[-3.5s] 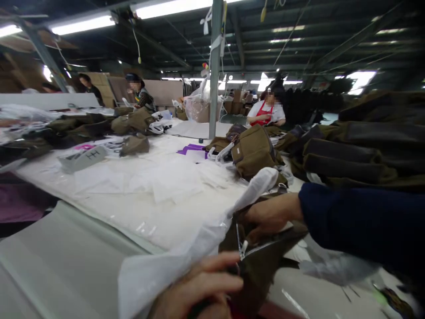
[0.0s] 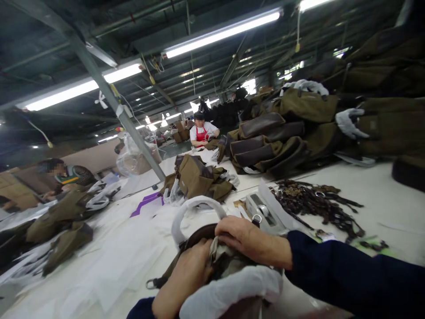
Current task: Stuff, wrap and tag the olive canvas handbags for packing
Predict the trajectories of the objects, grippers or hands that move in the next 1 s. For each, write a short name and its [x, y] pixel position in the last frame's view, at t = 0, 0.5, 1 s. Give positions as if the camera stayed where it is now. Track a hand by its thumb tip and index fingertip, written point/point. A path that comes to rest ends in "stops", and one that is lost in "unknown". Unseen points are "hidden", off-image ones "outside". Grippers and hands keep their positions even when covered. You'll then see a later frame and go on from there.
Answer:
right hand: [222, 239]/[220, 238] [237, 249]/[234, 252] [248, 219]/[242, 221]

